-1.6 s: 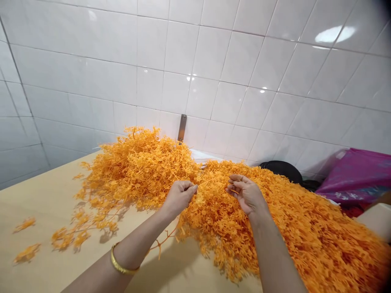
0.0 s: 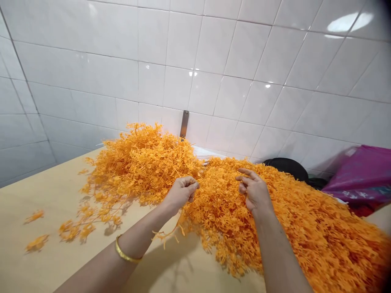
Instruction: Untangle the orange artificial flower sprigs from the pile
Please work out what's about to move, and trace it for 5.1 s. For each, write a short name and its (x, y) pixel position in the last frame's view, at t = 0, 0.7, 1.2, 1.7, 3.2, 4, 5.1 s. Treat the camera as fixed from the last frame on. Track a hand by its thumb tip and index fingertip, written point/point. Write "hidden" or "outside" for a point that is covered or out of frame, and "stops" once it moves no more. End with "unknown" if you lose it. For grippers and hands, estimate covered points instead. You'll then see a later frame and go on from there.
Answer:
orange artificial flower sprig: (182, 213) (191, 218) (195, 223) (193, 223) (195, 217) (185, 213) (185, 225)
left hand: (202, 184)/(197, 190) (203, 186)/(201, 190) (210, 190)/(206, 196) (213, 189)/(208, 197) (205, 187)/(203, 195) (204, 185)/(197, 189) (207, 187)/(208, 195)
right hand: (242, 178)/(241, 172) (209, 181)/(210, 188) (220, 178)/(223, 187) (235, 173)/(236, 182) (227, 180)/(226, 173) (202, 181)/(207, 191) (230, 174)/(230, 171)

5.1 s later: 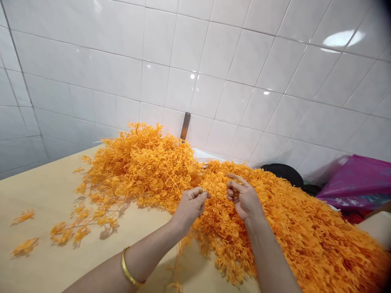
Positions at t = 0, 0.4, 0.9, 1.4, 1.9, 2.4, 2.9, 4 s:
orange artificial flower sprig: (186, 230) (188, 230) (183, 233) (186, 247) (189, 157) (256, 132) (282, 167) (246, 176)
left hand: (208, 192)/(210, 200) (210, 195)/(208, 204) (211, 204)/(209, 214) (227, 208)/(219, 222) (233, 83)/(230, 100) outside/(351, 61) outside/(385, 106) (249, 183)/(235, 183)
right hand: (232, 179)/(232, 176) (210, 184)/(214, 195) (220, 185)/(217, 189) (235, 178)/(237, 186) (216, 197)/(217, 184) (216, 194)/(217, 169) (249, 202)/(234, 178) (265, 181)/(256, 177)

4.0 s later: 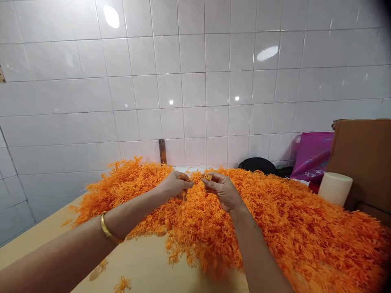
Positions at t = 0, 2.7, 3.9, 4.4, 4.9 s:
tangled bunch of orange flower sprigs: (128, 191) (128, 191) (128, 191) (135, 201) (140, 199)
left hand: (198, 185)/(189, 188) outside/(271, 289) (161, 188)/(163, 192) (144, 189)/(147, 184) (145, 177)/(147, 179)
right hand: (204, 180)/(203, 179) (192, 193)/(193, 197) (189, 186)/(191, 190) (174, 214)/(173, 211) (179, 204)/(179, 205)

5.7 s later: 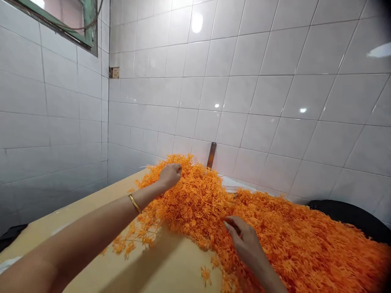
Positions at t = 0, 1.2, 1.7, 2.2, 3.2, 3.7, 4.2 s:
tangled bunch of orange flower sprigs: (183, 198) (174, 194) (176, 198) (179, 196) (180, 196) (181, 196) (183, 194)
right hand: (227, 225)/(223, 224) (198, 187)/(201, 193) (211, 186)/(216, 196) (215, 227)/(211, 211) (214, 212)/(211, 202) (201, 207)/(202, 195) (180, 198)/(184, 182)

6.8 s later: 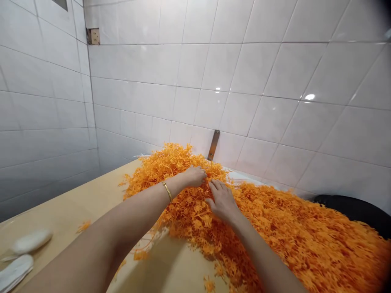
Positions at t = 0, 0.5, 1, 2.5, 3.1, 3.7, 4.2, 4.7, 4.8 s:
orange artificial flower sprig: (139, 251) (139, 251) (131, 255) outside outside outside outside outside outside
tangled bunch of orange flower sprigs: (177, 187) (182, 190) (180, 197) stops
left hand: (204, 182)/(204, 181) (193, 179)/(192, 180) (147, 234)/(144, 243) outside outside outside (190, 277)/(175, 273) (252, 226)/(243, 225) (260, 230)/(251, 228)
right hand: (211, 196)/(208, 181) (216, 205)/(213, 194) (236, 283)/(228, 261) outside/(269, 292) outside outside outside (311, 242)/(288, 233) (304, 232)/(284, 225)

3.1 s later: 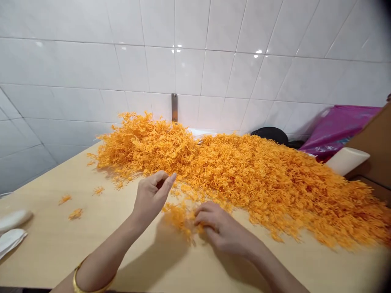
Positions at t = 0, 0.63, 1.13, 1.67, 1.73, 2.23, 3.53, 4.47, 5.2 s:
orange artificial flower sprig: (182, 212) (172, 223) (124, 215) (181, 180) (191, 181) (201, 182) (201, 189) stops
left hand: (177, 179)/(170, 193) (152, 208)/(154, 213) (165, 190)/(155, 193) (194, 147)/(191, 149) (199, 147)/(195, 149) (204, 145)/(198, 152) (206, 153)/(205, 162) (206, 156)/(199, 164) (204, 153)/(201, 161)
right hand: (209, 226)/(197, 230) (207, 215)/(199, 203) (202, 203)/(197, 198) (219, 140)/(214, 143) (216, 136)/(212, 140) (218, 133)/(218, 143) (240, 134)/(239, 141) (209, 145)/(214, 152) (206, 145)/(209, 155)

